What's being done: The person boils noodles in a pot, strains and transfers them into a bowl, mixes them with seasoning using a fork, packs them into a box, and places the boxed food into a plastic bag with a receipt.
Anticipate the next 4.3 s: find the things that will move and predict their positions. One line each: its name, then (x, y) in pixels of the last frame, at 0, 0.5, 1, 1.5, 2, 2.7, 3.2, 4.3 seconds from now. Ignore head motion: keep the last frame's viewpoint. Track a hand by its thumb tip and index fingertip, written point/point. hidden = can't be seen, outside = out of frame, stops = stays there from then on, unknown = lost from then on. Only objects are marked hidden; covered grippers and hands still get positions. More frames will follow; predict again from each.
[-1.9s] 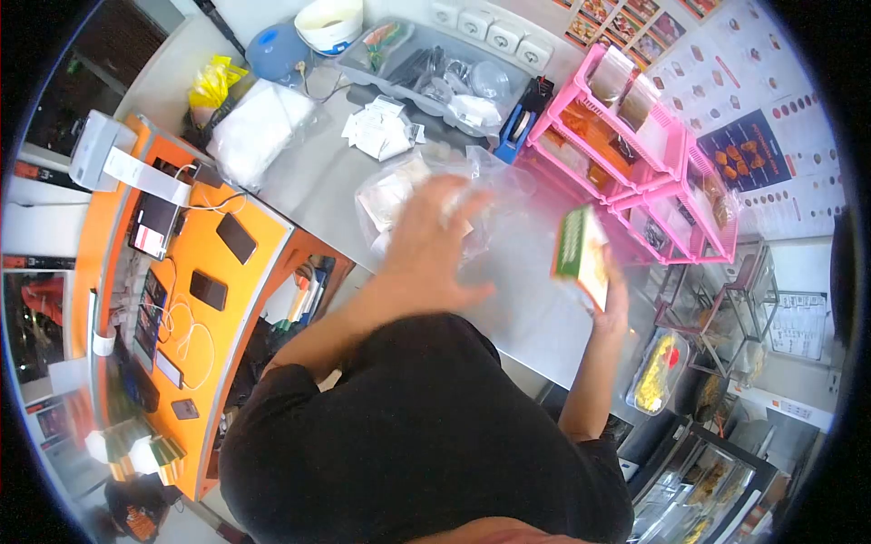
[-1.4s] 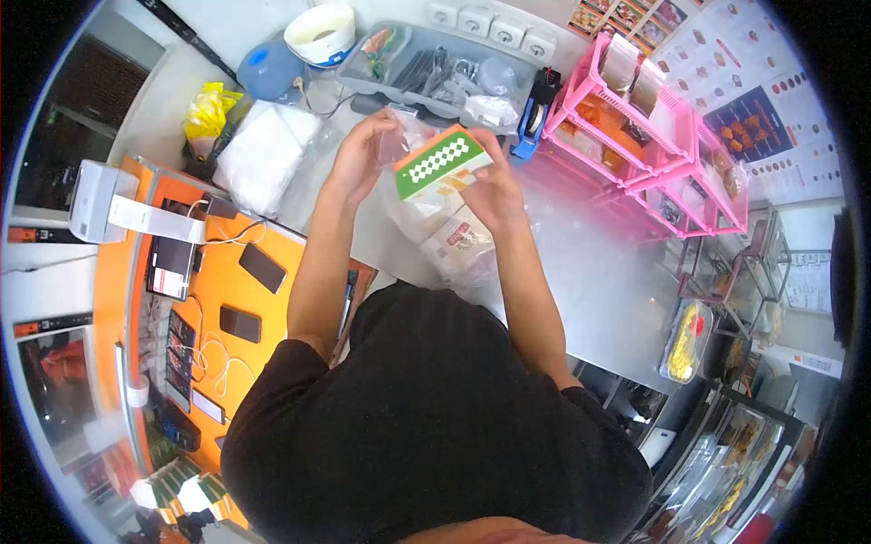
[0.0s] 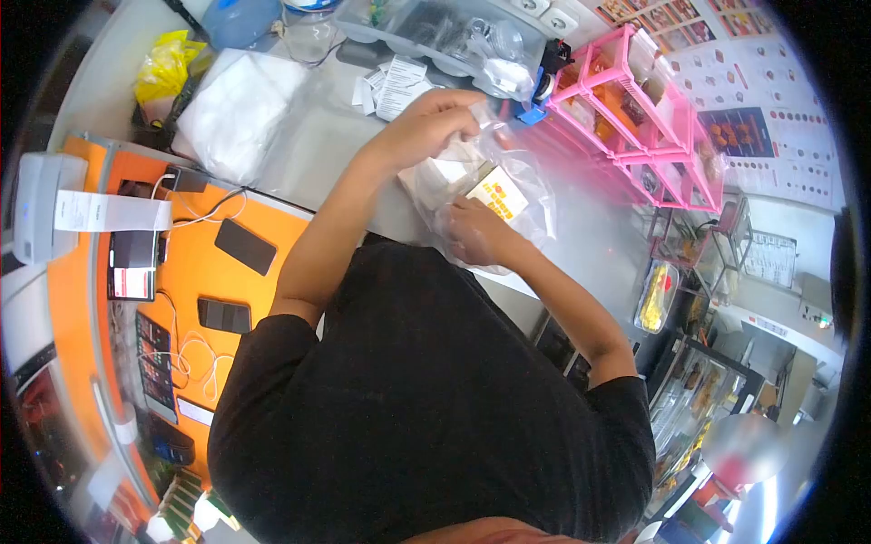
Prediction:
clear plastic bag with boxed food: (479, 194) (503, 222) stops
white printed receipt: hidden (571, 225) (556, 170) (619, 217) (578, 204) (562, 164) (554, 173) (547, 161)
left hand: (470, 123)/(485, 124) (582, 232)/(585, 170) (546, 127)/(548, 125) (623, 240)/(633, 198) (580, 164)/(576, 153) (558, 131)/(551, 113) (545, 141)/(543, 128) (534, 117)/(529, 99)
right hand: (455, 237)/(448, 227) (581, 213)/(569, 200) (560, 225)/(596, 154) (614, 230)/(635, 181) (582, 209)/(577, 200) (570, 185)/(570, 174) (568, 202)/(565, 163) (566, 183)/(566, 168)

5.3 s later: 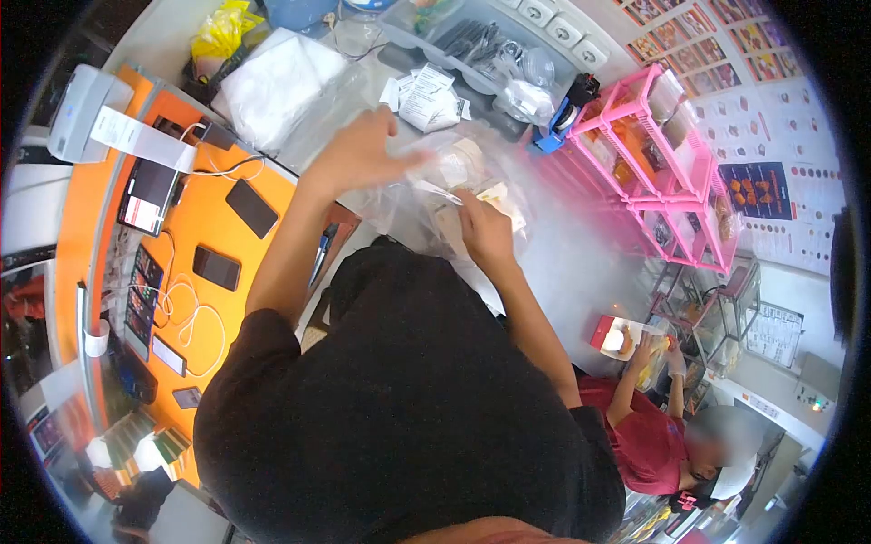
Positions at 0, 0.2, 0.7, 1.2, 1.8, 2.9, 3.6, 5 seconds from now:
small green, white and orange food box: (501, 207) (501, 207) (501, 207) (501, 207) (501, 207) (501, 207) hidden (460, 202)
clear plastic bag with boxed food: (456, 190) (458, 192) (445, 188) (454, 211) (460, 201) (489, 186) (479, 179) (464, 163)
white printed receipt: (440, 192) (461, 195) (442, 199) hidden hidden hidden hidden hidden
left hand: (409, 163)/(388, 127) (395, 183)/(383, 149) (380, 192)/(355, 166) (473, 154)/(457, 133) (445, 151)/(489, 91) (528, 257)/(534, 258) (481, 209)/(512, 202) (451, 177)/(454, 148)
right hand: (463, 209)/(458, 193) (479, 214)/(480, 204) (456, 213)/(461, 210) (437, 209)/(443, 212) (418, 211)/(426, 209) (447, 210)/(461, 176) (437, 212)/(425, 205) (516, 134)/(512, 132)

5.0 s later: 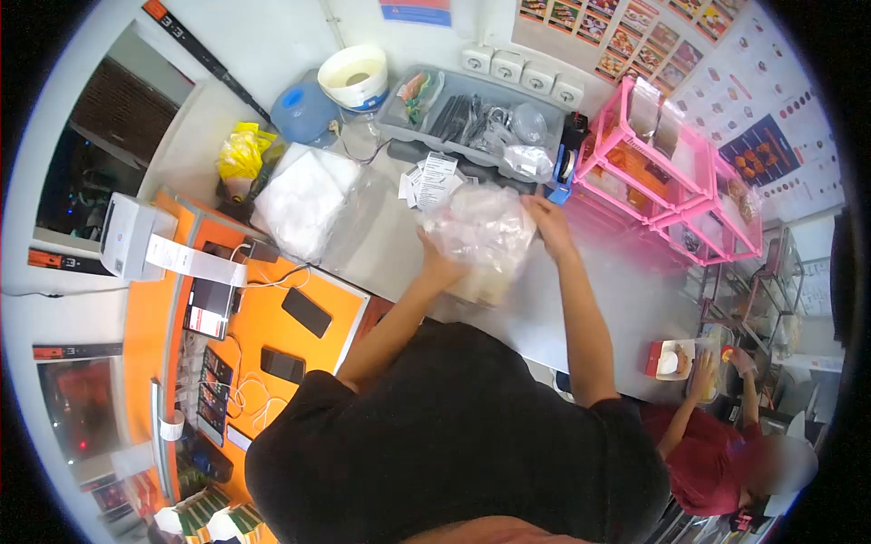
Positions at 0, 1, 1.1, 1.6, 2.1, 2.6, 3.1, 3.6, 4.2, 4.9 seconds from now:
small green, white and orange food box: (487, 277) (476, 270) (459, 276) (438, 284) stops
clear plastic bag with boxed food: (479, 245) (461, 258) (444, 257) (418, 255) (416, 252) (419, 245) (423, 246) (422, 261) (425, 270) (403, 265)
left hand: (473, 258)/(469, 232) (444, 268)/(435, 248) (431, 265)/(425, 248) (419, 270)/(419, 261) (417, 273)/(411, 263) (413, 262)/(412, 249) (423, 260)/(415, 246) (417, 277)/(412, 260) (409, 275)/(400, 272) (405, 266)/(406, 259)
right hand: (519, 203)/(516, 201) (507, 252)/(502, 245) (491, 259)/(487, 248) (403, 123)/(405, 122) (402, 116)/(402, 117) (419, 252)/(415, 248) (434, 259)/(424, 250) (435, 265)/(421, 252) (429, 265)/(426, 262) (417, 266)/(416, 261)

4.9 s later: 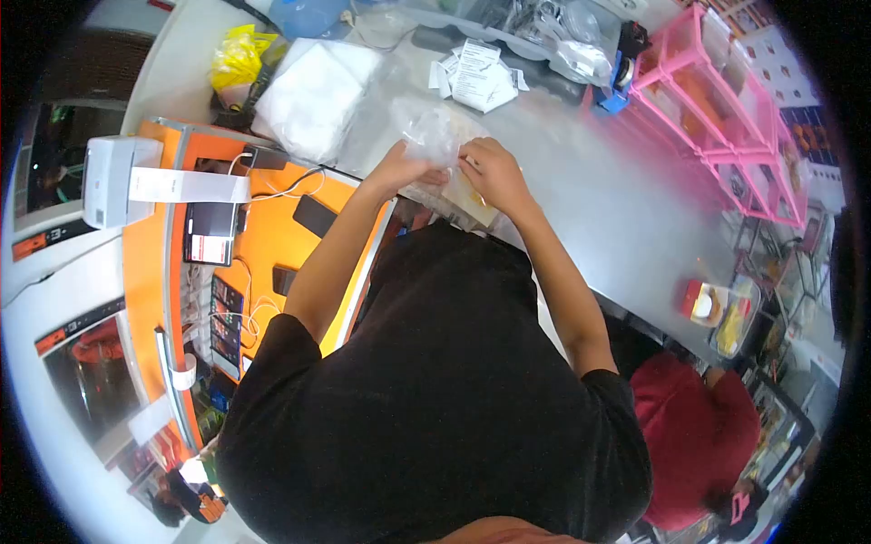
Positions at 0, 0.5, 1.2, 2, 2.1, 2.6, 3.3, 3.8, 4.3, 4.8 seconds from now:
clear plastic bag with boxed food: (444, 160) (447, 167) (463, 159) (468, 150) (467, 151) (461, 148) (455, 146) (450, 145) (455, 164) (443, 164)
left hand: (445, 162)/(445, 154) (440, 167)/(445, 158) (439, 161)/(433, 157) (451, 154)/(445, 155) (450, 154)/(446, 157) (451, 151)/(451, 153) (453, 151)/(450, 147) (448, 153)/(445, 147) (448, 183)/(444, 165) (459, 181)/(448, 166)
right hand: (462, 162)/(461, 156) (476, 161)/(470, 147) (480, 168)/(468, 159) (462, 196)/(456, 178) (459, 196)/(450, 180) (463, 168)/(455, 160) (469, 157)/(463, 150) (462, 164)/(462, 162) (469, 136)/(470, 133) (468, 158)/(453, 153)

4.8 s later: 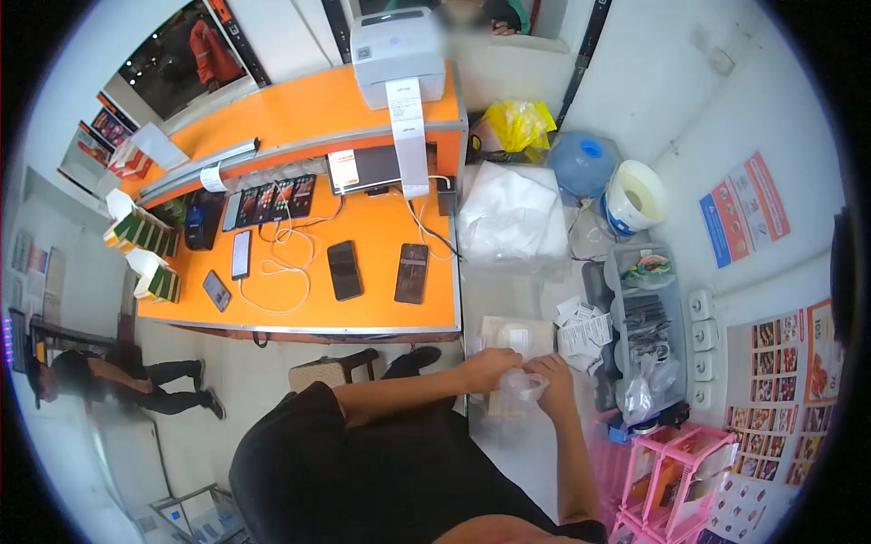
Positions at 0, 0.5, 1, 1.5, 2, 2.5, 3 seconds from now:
small green, white and orange food box: hidden hidden (503, 396) (387, 343) (202, 171) (178, 181) (178, 164)
clear plastic bag with boxed food: (517, 364) (511, 379) (496, 373) (400, 330) (232, 195) (204, 183) (205, 155)
left hand: (510, 381)/(517, 369) (501, 383)/(518, 369) (398, 373)/(394, 362) (301, 336)/(307, 336) (210, 215)/(255, 215) (198, 289)/(201, 221) (192, 270)/(190, 232)
right hand: (531, 380)/(529, 368) (518, 381)/(514, 369) (514, 372)/(514, 365) (442, 325)/(441, 299) (240, 149)/(251, 137) (197, 115)/(201, 101) (200, 128)/(211, 114)

